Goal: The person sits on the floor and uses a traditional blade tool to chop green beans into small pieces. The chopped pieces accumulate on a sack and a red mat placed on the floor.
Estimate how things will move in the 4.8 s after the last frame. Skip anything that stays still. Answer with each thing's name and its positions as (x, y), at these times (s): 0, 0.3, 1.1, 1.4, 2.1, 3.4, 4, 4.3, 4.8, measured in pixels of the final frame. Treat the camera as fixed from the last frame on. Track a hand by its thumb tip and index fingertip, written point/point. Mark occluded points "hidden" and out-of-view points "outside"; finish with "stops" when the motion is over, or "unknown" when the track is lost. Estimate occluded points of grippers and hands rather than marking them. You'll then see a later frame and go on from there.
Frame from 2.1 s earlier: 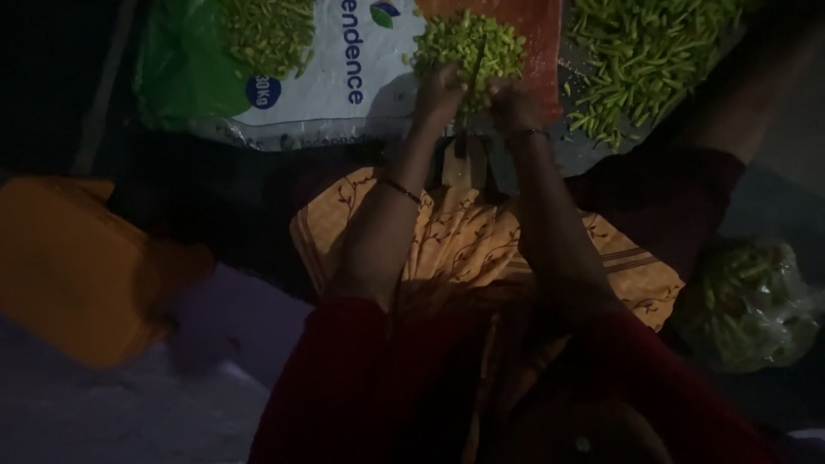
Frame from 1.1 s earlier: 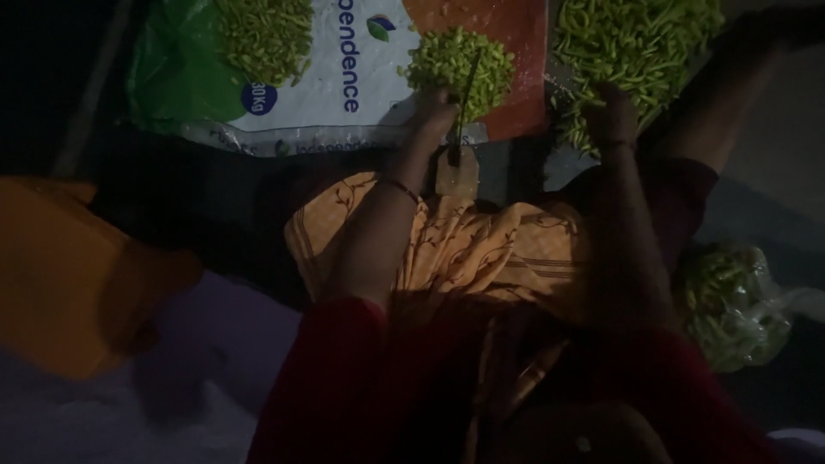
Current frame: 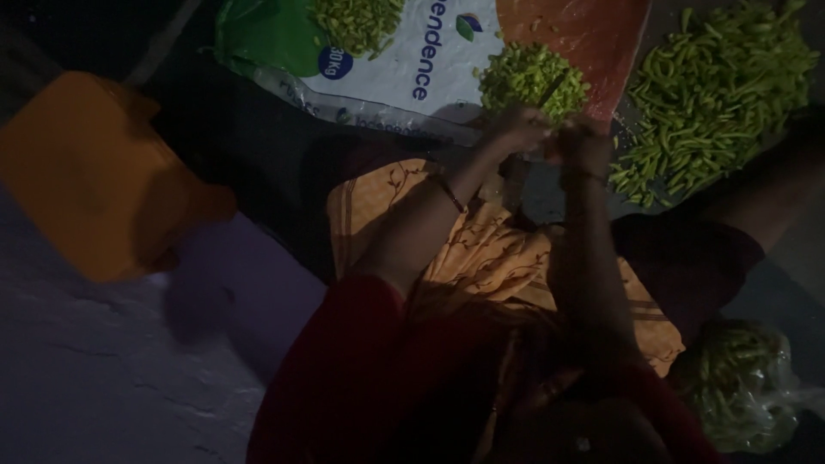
small bunch of green beans: (552, 131) (572, 139) (541, 152) (529, 144) hidden hidden hidden hidden hidden
small bunch of green beans: hidden hidden hidden hidden hidden (545, 127) (551, 113) (573, 84) (544, 129)
left hand: (557, 124)/(556, 124) (574, 123)/(575, 121) (550, 129)/(551, 128) (543, 128)/(538, 132) (530, 113)/(532, 110) (550, 115)/(550, 106) (556, 91)/(558, 88) (577, 80)/(577, 56) (550, 120)/(541, 122)
right hand: (567, 116)/(567, 109) (576, 121)/(580, 114) (557, 127)/(543, 128) (531, 132)/(529, 132) (664, 153)/(671, 161) (549, 134)/(552, 126) (551, 105)/(554, 98) (587, 69)/(588, 58) (544, 134)/(544, 123)

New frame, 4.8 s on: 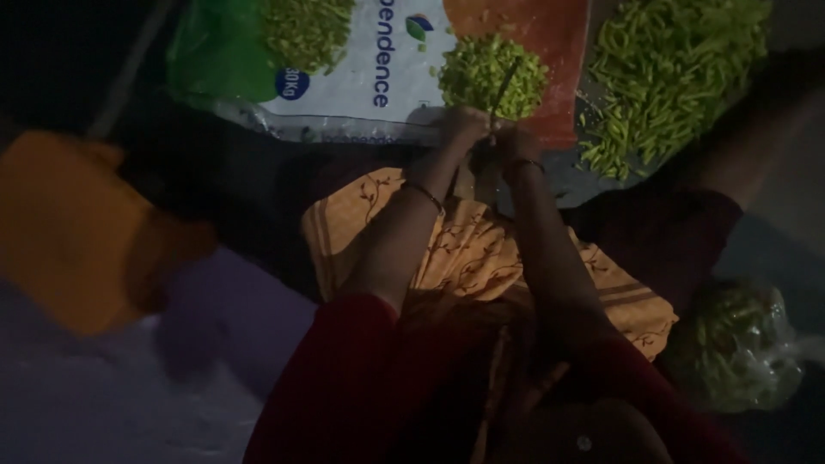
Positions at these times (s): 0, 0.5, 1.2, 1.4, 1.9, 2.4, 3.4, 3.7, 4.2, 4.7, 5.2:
small bunch of green beans: (492, 128) (496, 90) hidden hidden hidden hidden hidden hidden hidden hidden hidden
small bunch of green beans: hidden hidden hidden hidden hidden (538, 124) (499, 129) (494, 134) (502, 98) hidden hidden
left hand: (496, 119)/(488, 121) (493, 80)/(497, 63) (479, 38)/(471, 18) (462, 42)/(464, 33) (457, 110)/(457, 104) (531, 130)/(532, 108) (505, 119)/(504, 118) (503, 124)/(502, 115) (503, 92)/(499, 79) (484, 72)/(484, 61) (487, 80)/(487, 72)
right hand: (494, 132)/(492, 121) (505, 89)/(506, 71) (573, 60)/(590, 36) (610, 135)/(637, 112) (600, 144)/(617, 134) (553, 115)/(550, 109) (498, 117)/(493, 116) (494, 142)/(506, 140) (502, 105)/(510, 101) (650, 30)/(678, 11) (663, 84)/(666, 87)

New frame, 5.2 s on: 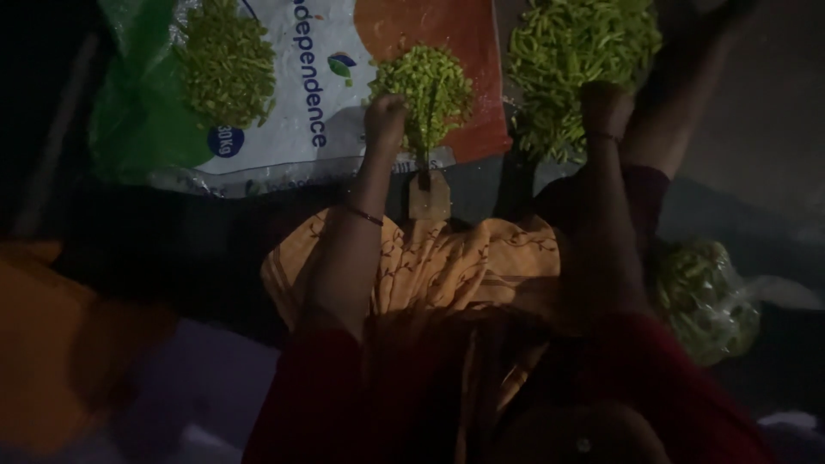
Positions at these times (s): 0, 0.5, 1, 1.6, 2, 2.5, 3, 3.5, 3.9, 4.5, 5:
small bunch of green beans: hidden (449, 129) (432, 137) (435, 128) (430, 131) (429, 122) (432, 137) (429, 132) (433, 114) (431, 139) (435, 129)
left hand: (408, 98)/(407, 90) (441, 123)/(441, 110) (435, 128)/(432, 138) (441, 116)/(442, 116) (431, 126)/(431, 122) (427, 110)/(425, 117) (437, 127)/(436, 124) (434, 122)/(430, 121) (434, 102)/(427, 87) (433, 126)/(434, 131) (437, 116)/(436, 111)
right hand: (568, 72)/(572, 74) (454, 141)/(461, 146) (430, 131)/(431, 136) (428, 122)/(425, 109) (426, 124)/(421, 111) (431, 117)/(446, 117) (430, 127)/(426, 127) (426, 109)/(417, 113) (457, 84)/(448, 73) (432, 124)/(432, 120) (436, 129)/(435, 128)

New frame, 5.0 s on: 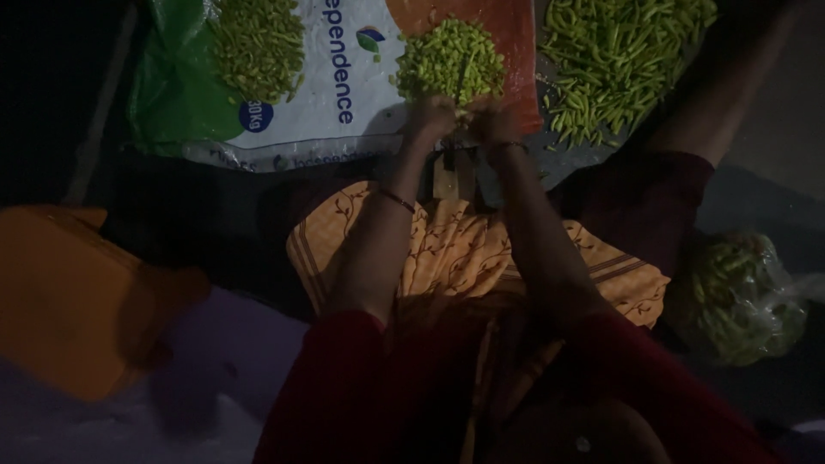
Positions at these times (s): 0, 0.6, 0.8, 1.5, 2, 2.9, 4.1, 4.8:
left hand: (464, 101)/(463, 96) (445, 82)/(442, 70) (444, 81)/(437, 73) (445, 87)/(442, 78) (461, 84)/(460, 79) (474, 111)/(475, 102) (468, 99)/(469, 102) (466, 115)/(466, 107)
right hand: (462, 115)/(462, 113) (476, 83)/(475, 77) (541, 77)/(540, 65) (551, 113)/(556, 114) (578, 88)/(583, 88) (470, 103)/(472, 95) (465, 111)/(460, 100) (461, 125)/(457, 126)

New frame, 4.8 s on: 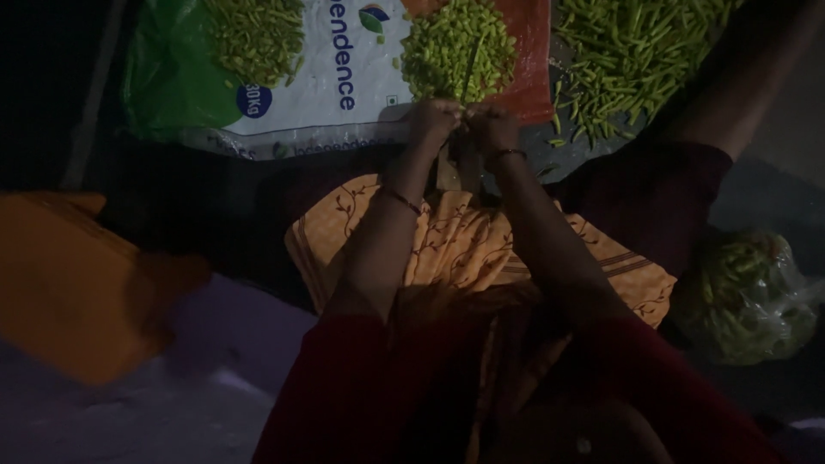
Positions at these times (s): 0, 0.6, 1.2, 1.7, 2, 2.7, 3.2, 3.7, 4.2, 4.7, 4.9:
small bunch of green beans: (464, 113) (463, 75) (459, 117) (451, 72) (450, 108) hidden hidden hidden hidden hidden hidden
small bunch of green beans: hidden hidden hidden hidden hidden hidden hidden hidden (527, 86) (471, 103) (464, 107)
left hand: (469, 104)/(470, 96) (456, 62)/(457, 28) (464, 106)/(461, 106) (440, 81)/(438, 60) (440, 95)/(438, 89) (443, 72)/(434, 59) (450, 74)/(447, 63) (462, 94)/(459, 89) (475, 84)/(475, 85) (473, 92)/(474, 101) (465, 99)/(464, 102)
right hand: (464, 114)/(460, 115) (480, 69)/(481, 67) (460, 120)/(462, 123) (467, 55)/(468, 34) (456, 99)/(452, 96) (496, 62)/(492, 55) (556, 108)/(555, 90) (591, 70)/(598, 75) (531, 70)/(527, 59) (467, 101)/(468, 85) (470, 102)/(467, 98)

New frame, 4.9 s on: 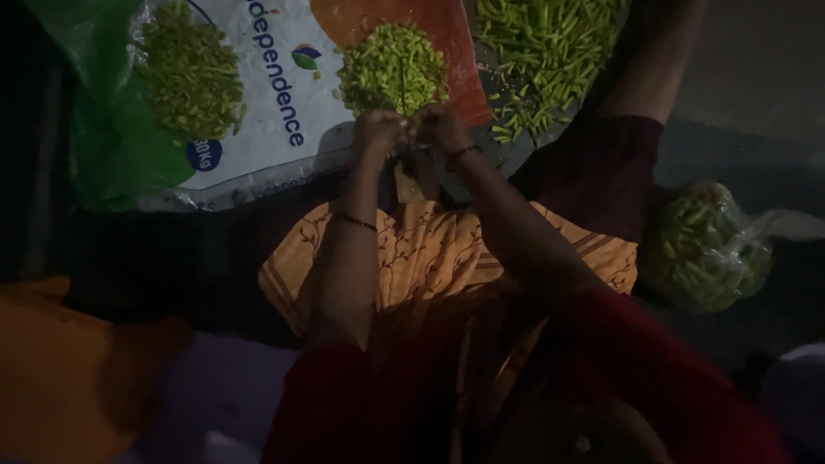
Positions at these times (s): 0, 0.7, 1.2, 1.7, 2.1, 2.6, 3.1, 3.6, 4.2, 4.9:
small bunch of green beans: (409, 125) (405, 95) hidden hidden hidden hidden hidden hidden hidden hidden
small bunch of green beans: hidden hidden hidden hidden (432, 119) (406, 114) (409, 126) (400, 86) (413, 125) hidden
left hand: (407, 117)/(408, 121) (394, 89)/(389, 81) (394, 85)/(397, 77) (397, 88)/(400, 86) (408, 93)/(411, 94) (390, 102)/(395, 98) (401, 107)/(404, 116) (381, 82)/(386, 80) (417, 115)/(409, 129) (380, 96)/(385, 89)
right hand: (413, 119)/(410, 117) (410, 77)/(408, 73) (523, 90)/(532, 88) (504, 89)/(520, 84) (446, 98)/(446, 100) (413, 94)/(410, 97) (408, 111)/(411, 110) (403, 73)/(406, 71) (412, 122)/(417, 119) (419, 79)/(420, 74)

